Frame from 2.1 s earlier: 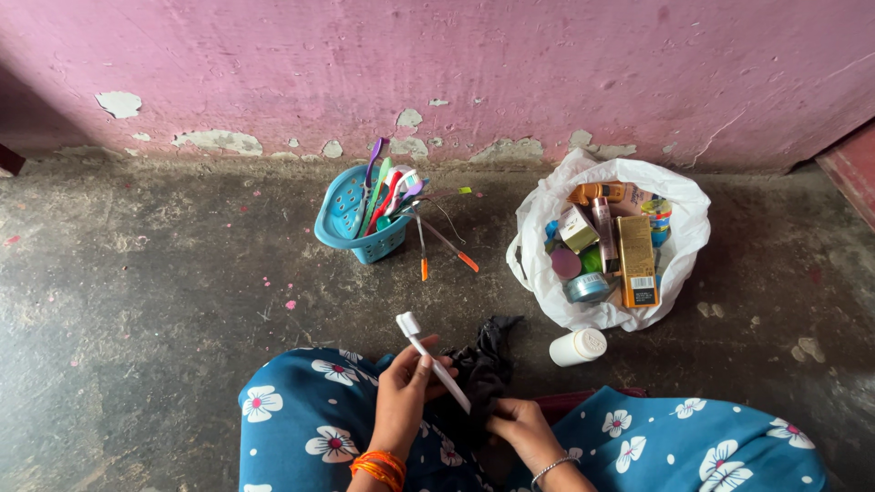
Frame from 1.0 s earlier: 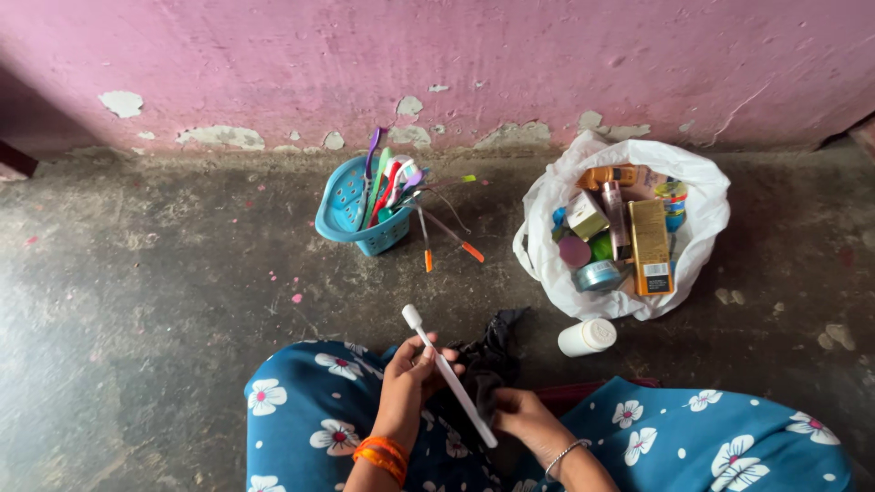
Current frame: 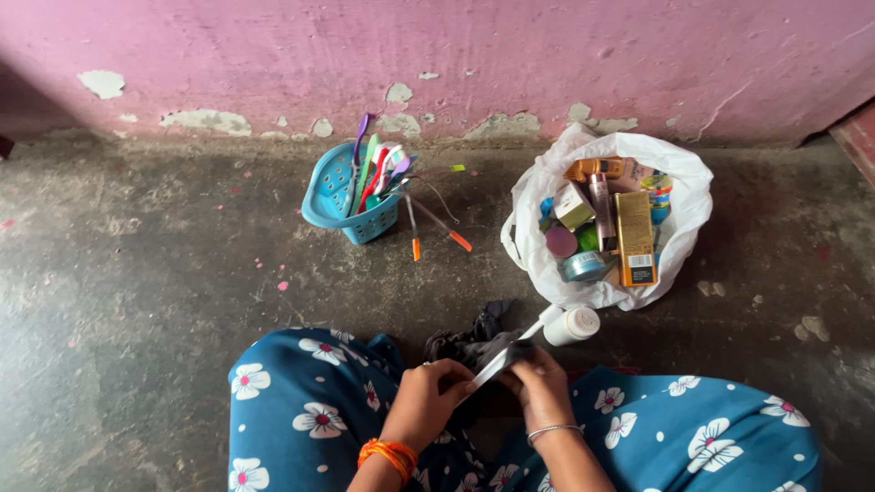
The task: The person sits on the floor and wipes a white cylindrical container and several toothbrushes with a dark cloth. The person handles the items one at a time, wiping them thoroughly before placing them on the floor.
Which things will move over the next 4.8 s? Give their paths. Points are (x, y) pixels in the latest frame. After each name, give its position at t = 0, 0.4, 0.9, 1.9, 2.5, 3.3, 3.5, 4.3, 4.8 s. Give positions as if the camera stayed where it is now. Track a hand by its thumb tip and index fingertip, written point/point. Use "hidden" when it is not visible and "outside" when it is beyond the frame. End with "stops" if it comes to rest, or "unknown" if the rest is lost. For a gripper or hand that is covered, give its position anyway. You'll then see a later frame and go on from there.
white toothbrush: (503, 359) (509, 363) (505, 355) (498, 357) (495, 361) (475, 362) (459, 370) (416, 326) (519, 322)
dark cloth: (481, 350) (488, 350) (490, 347) (483, 350) (478, 345) (463, 342) (464, 353) (453, 361) (436, 352)
left hand: (473, 385)/(470, 378) (479, 401)/(474, 386) (457, 373)/(460, 366) (444, 386)/(455, 369) (454, 391)/(453, 380) (462, 365)/(447, 350) (459, 367)/(450, 358) (407, 318)/(413, 317) (517, 311)/(511, 312)
right hand: (513, 355)/(512, 344) (536, 352)/(537, 341) (550, 346)/(544, 335) (536, 349)/(530, 342) (529, 355)/(522, 349) (484, 379)/(481, 375) (466, 399)/(467, 385) (476, 389)/(482, 368) (459, 407)/(459, 389)

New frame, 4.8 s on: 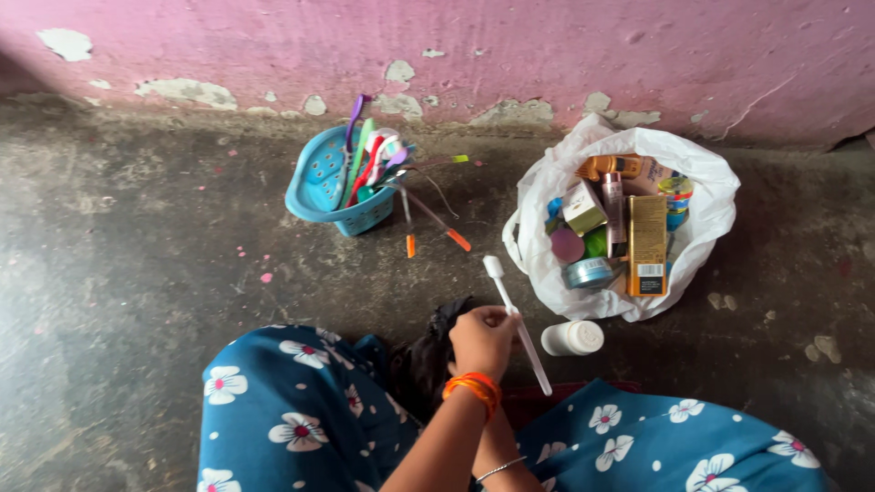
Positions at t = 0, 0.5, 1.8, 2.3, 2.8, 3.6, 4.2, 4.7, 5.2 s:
white toothbrush: (518, 325) (529, 335) (528, 313) (528, 313) (528, 313) (528, 313) (528, 313) (533, 315) (568, 301)
dark cloth: (427, 362) (452, 351) (452, 351) (452, 351) (452, 351) (452, 351) (452, 351) (454, 364) (458, 350)
white plastic bag of toiletries: (621, 220) (621, 220) (646, 225) (731, 273) (761, 298) (744, 305) stops
white cylindrical container: (573, 339) (573, 339) (573, 339) (573, 339) (573, 339) (586, 249) (594, 249) stops
left hand: (517, 315)/(511, 314) (516, 321)/(509, 312) (565, 278)/(530, 237) (631, 257)/(634, 247) (533, 279)/(544, 274) (448, 327)/(457, 317) (450, 326)/(458, 315) (460, 351)/(442, 323) (462, 344)/(456, 335)
right hand: (449, 410)/(450, 391) (456, 415)/(453, 388) (797, 285)/(795, 279) (873, 395)/outside outside (589, 253)/(592, 227) (529, 311)/(542, 300) (538, 345)/(551, 339) (571, 329)/(584, 322)

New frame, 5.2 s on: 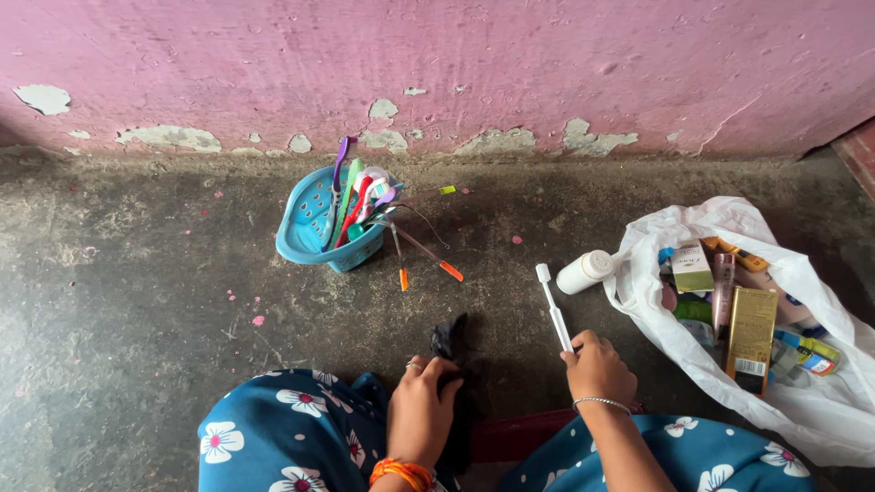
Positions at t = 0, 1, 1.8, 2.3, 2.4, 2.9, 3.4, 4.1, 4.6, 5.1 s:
dark cloth: (454, 390) (475, 366) (476, 370) (462, 388) (470, 381) (466, 388) (486, 385) (472, 401) (470, 394) (466, 406)
purple toothbrush: (336, 180) (336, 180) (328, 167) (293, 272) (334, 318) (429, 383) (436, 381) (425, 393) (426, 384) (425, 381)
left hand: (457, 380)/(451, 371) (332, 257)/(333, 249) (333, 171)/(326, 163) (276, 266)/(271, 264) (310, 311)/(309, 300) (398, 357)/(405, 346) (392, 353)/(400, 343) (389, 359)/(393, 354) (402, 364)/(396, 352) (410, 360)/(409, 342)
right hand: (566, 354)/(577, 346) (519, 376)/(518, 363) (521, 380)/(521, 382) (489, 392)/(504, 387) (481, 402)/(505, 400) (510, 392)/(516, 388) (553, 388)/(548, 384) (497, 432)/(487, 408) (494, 424)/(489, 412) (478, 456)/(464, 443)

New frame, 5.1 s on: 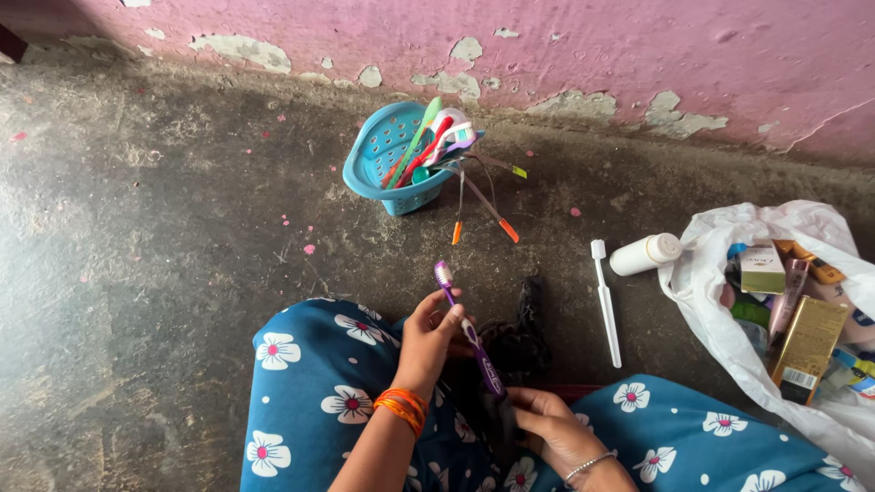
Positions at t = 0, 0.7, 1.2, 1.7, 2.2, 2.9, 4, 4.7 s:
dark cloth: (509, 362) (513, 370) (522, 351) (515, 351) (519, 347) (517, 347) (523, 350) (525, 343)
purple toothbrush: (470, 332) (462, 308) (499, 331) (520, 342) (585, 353) (570, 355) (576, 365) (564, 378)
left hand: (459, 310)/(458, 293) (465, 318)/(480, 310) (504, 357)/(506, 351) (515, 364)/(512, 357) (519, 392)/(518, 378) (510, 381)/(504, 360) (518, 393)/(513, 372) (516, 410)/(509, 388)
right hand: (510, 411)/(495, 398) (538, 378)/(527, 368) (496, 411)/(499, 388) (508, 392)/(499, 379) (533, 378)/(531, 359) (533, 375)/(531, 357) (566, 367)/(567, 356) (579, 363)/(580, 351)

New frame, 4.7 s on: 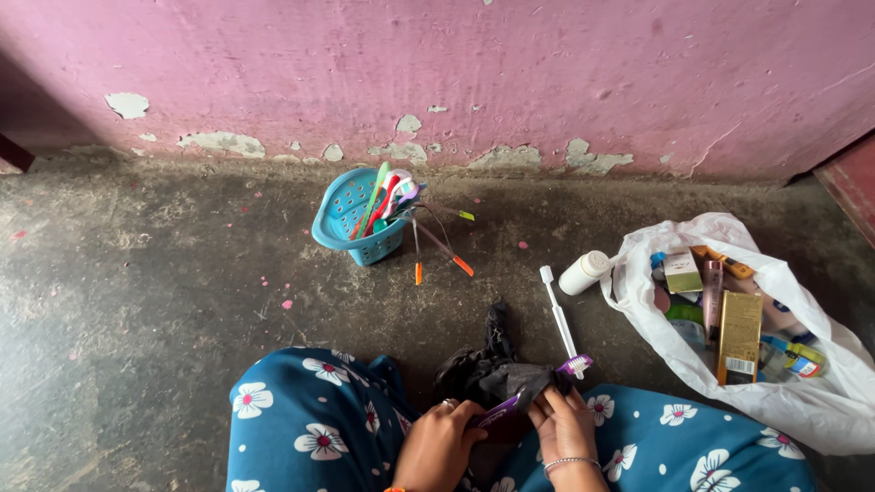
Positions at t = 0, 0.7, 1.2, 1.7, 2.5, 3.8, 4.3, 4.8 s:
dark cloth: (498, 374) (499, 369) (516, 366) (517, 365) (515, 362) (524, 369) stops
purple toothbrush: (528, 396) (515, 383) (518, 390) (525, 391) (501, 378) (513, 387) (514, 382) (508, 372)
left hand: (488, 434)/(480, 414) (464, 421)/(475, 400) (465, 415)/(471, 391) (461, 425)/(481, 402) (471, 392)/(470, 382) (479, 403)/(478, 396) (476, 393)/(479, 407) (472, 383)/(475, 401)
right hand: (549, 386)/(548, 375) (544, 377)/(544, 366) (575, 370)/(572, 362) (570, 376)/(568, 360) (553, 372)/(556, 360) (572, 372)/(569, 364) (585, 365)/(565, 357) (553, 382)/(549, 362)

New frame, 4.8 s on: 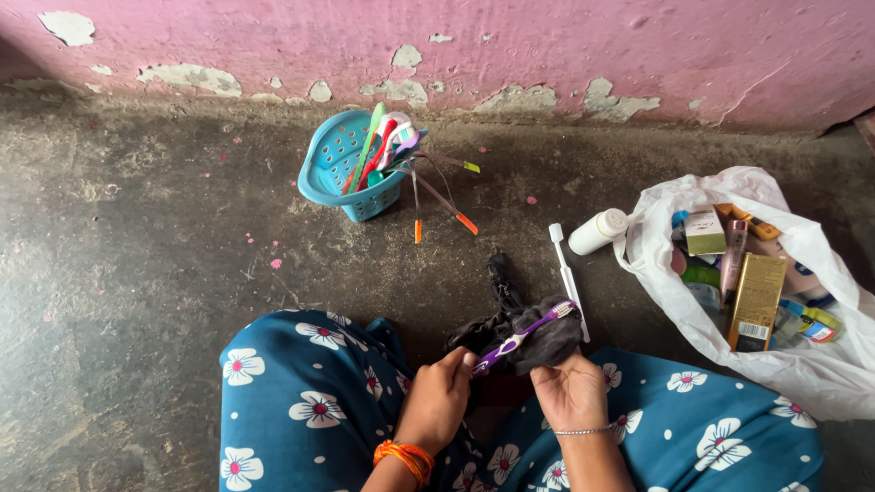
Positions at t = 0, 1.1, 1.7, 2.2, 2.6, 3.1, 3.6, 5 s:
dark cloth: (522, 335) (519, 336) (511, 344) (510, 341) (501, 342) (505, 347) (501, 348) (537, 349)
purple toothbrush: (513, 343) (515, 373) (510, 350) (512, 346) (512, 349) (519, 352) (522, 327) (422, 326)
left hand: (473, 355)/(476, 373) (473, 373)/(477, 404) (491, 377)/(479, 382) (490, 376)/(474, 373) (486, 384)/(469, 383) (486, 387)/(476, 380) (482, 383)/(473, 381) (433, 332)/(437, 318)
right hand: (556, 348)/(553, 327) (579, 338)/(574, 328) (532, 344)/(524, 339) (532, 351)/(525, 334) (513, 363)/(504, 344) (521, 372)/(517, 352) (511, 360)/(503, 347) (552, 341)/(532, 331)

